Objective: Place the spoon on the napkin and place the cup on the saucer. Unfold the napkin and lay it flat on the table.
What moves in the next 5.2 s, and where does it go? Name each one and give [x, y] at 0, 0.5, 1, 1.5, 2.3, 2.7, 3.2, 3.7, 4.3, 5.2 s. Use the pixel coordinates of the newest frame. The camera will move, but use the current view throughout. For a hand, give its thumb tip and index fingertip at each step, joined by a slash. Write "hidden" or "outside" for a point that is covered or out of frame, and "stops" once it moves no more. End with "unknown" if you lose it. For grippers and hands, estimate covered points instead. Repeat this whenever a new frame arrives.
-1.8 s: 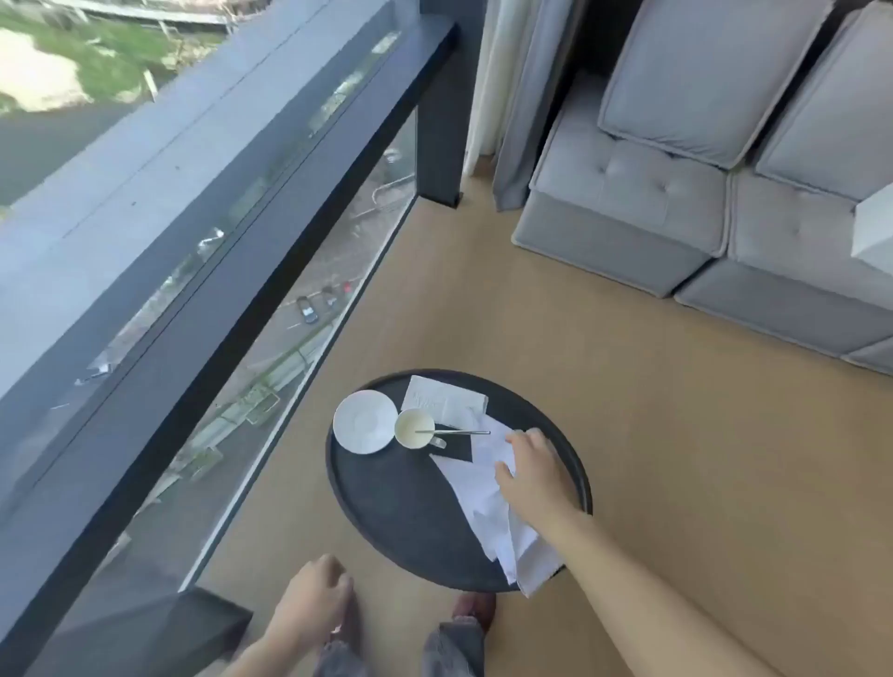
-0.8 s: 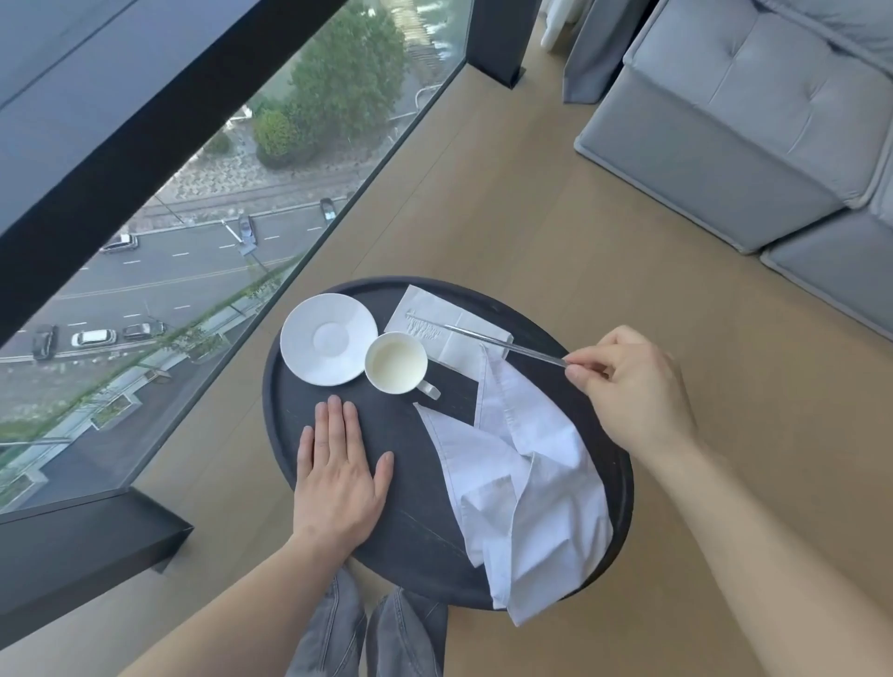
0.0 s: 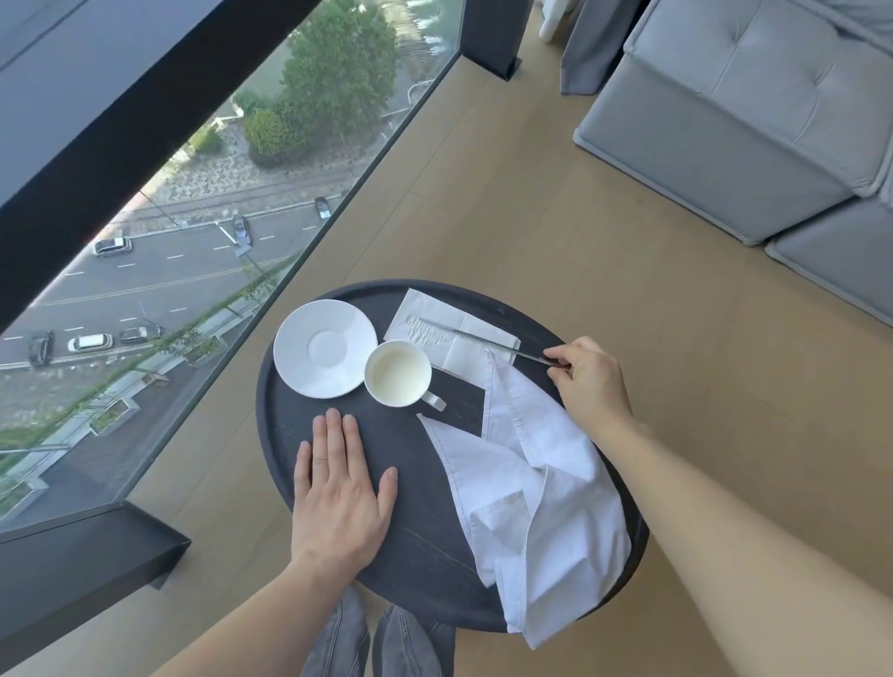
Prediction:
white cup: [398, 374] [398, 374] [390, 375] [322, 343] [316, 338] stops
white cloth napkin: [533, 500] [533, 500] [533, 500] [533, 500] [533, 500] [509, 488] [568, 558] outside hidden [521, 658]
left hand: [386, 465]/[342, 420] [387, 467]/[342, 422] [385, 469]/[342, 423] [385, 468]/[343, 424] [385, 468]/[344, 422] [420, 456]/[413, 414] [513, 426]/[524, 431] [578, 558]/[520, 545] unknown
right hand: [557, 373]/[547, 358] [421, 415]/[437, 406] [424, 398]/[425, 411] [361, 365]/[363, 376] [357, 386]/[374, 351] [533, 488]/[563, 476] [671, 579]/[653, 544] outside unknown

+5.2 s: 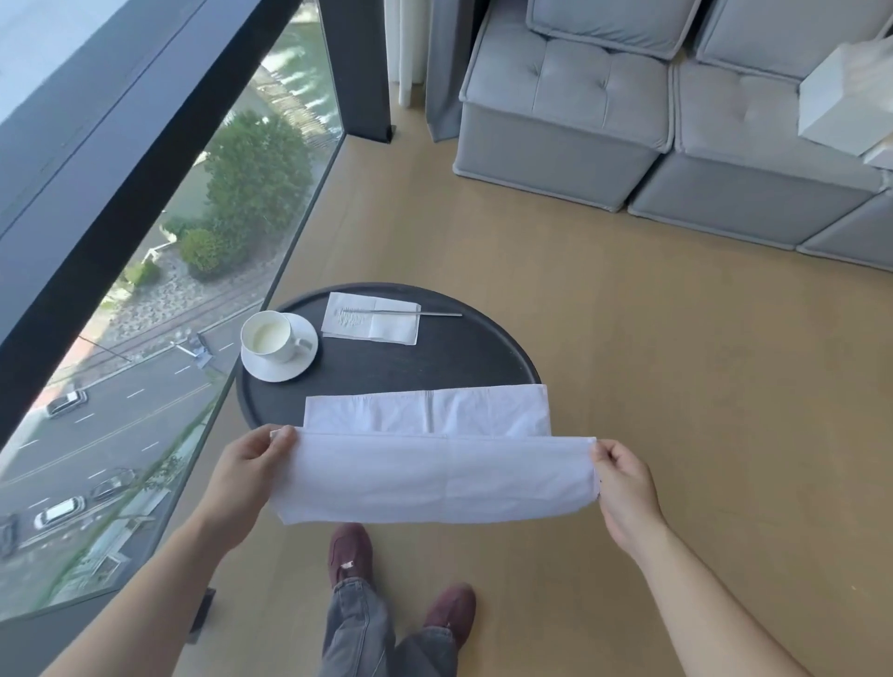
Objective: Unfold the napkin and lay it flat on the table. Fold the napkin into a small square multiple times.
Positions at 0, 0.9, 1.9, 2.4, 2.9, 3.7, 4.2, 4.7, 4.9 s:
white cloth napkin: [437, 461] [426, 447] [443, 418] [405, 414] [390, 417] [390, 420] [387, 424] [418, 360] [417, 351]
left hand: [293, 428]/[301, 454] [308, 405]/[304, 422] [449, 430]/[438, 391] [366, 435]/[350, 397] [319, 445]/[318, 410] [373, 423]/[357, 385] [406, 378]/[409, 347] [378, 330]/[352, 342] [359, 350]/[357, 361]
right hand: [593, 447]/[580, 459] [546, 388]/[544, 393] [556, 417]/[558, 427] [447, 377]/[433, 379] [335, 404]/[344, 387] [407, 416]/[431, 378] [441, 372]/[443, 371] [488, 336]/[487, 343] [494, 349]/[491, 358]

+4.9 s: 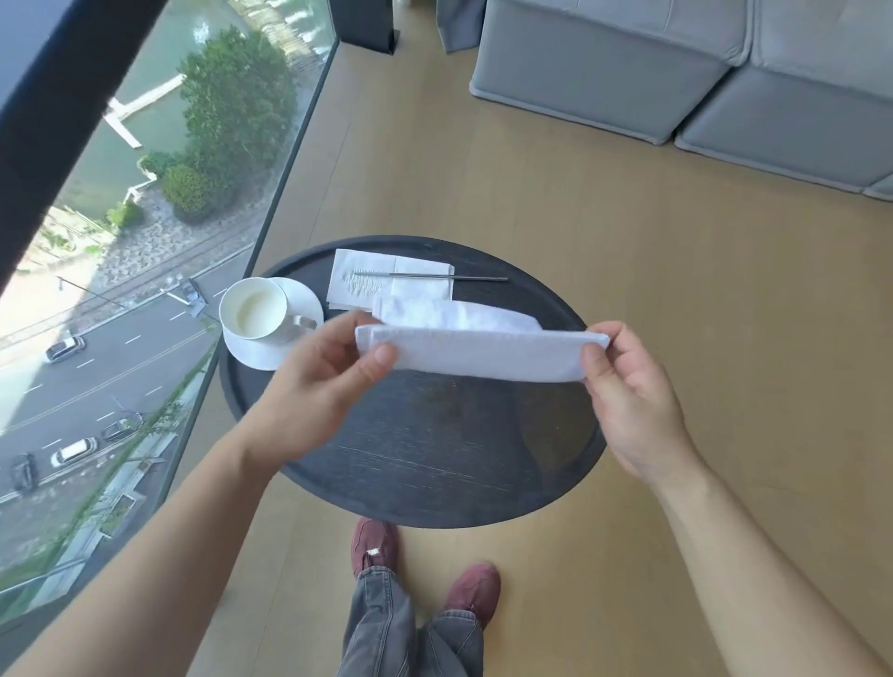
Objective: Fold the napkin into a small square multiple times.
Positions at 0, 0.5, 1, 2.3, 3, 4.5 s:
white cloth napkin: [474, 345] [446, 417] [440, 411] [427, 399] [415, 395] [379, 364]
left hand: [393, 347]/[388, 360] [376, 392]/[362, 416] [371, 390]/[357, 391] [394, 423]/[382, 375] [379, 412]/[380, 361] [351, 382]/[349, 334]
right hand: [587, 342]/[577, 352] [520, 390]/[525, 408] [510, 373]/[527, 386] [464, 385]/[462, 366] [418, 420]/[407, 397] [385, 389]/[423, 343]

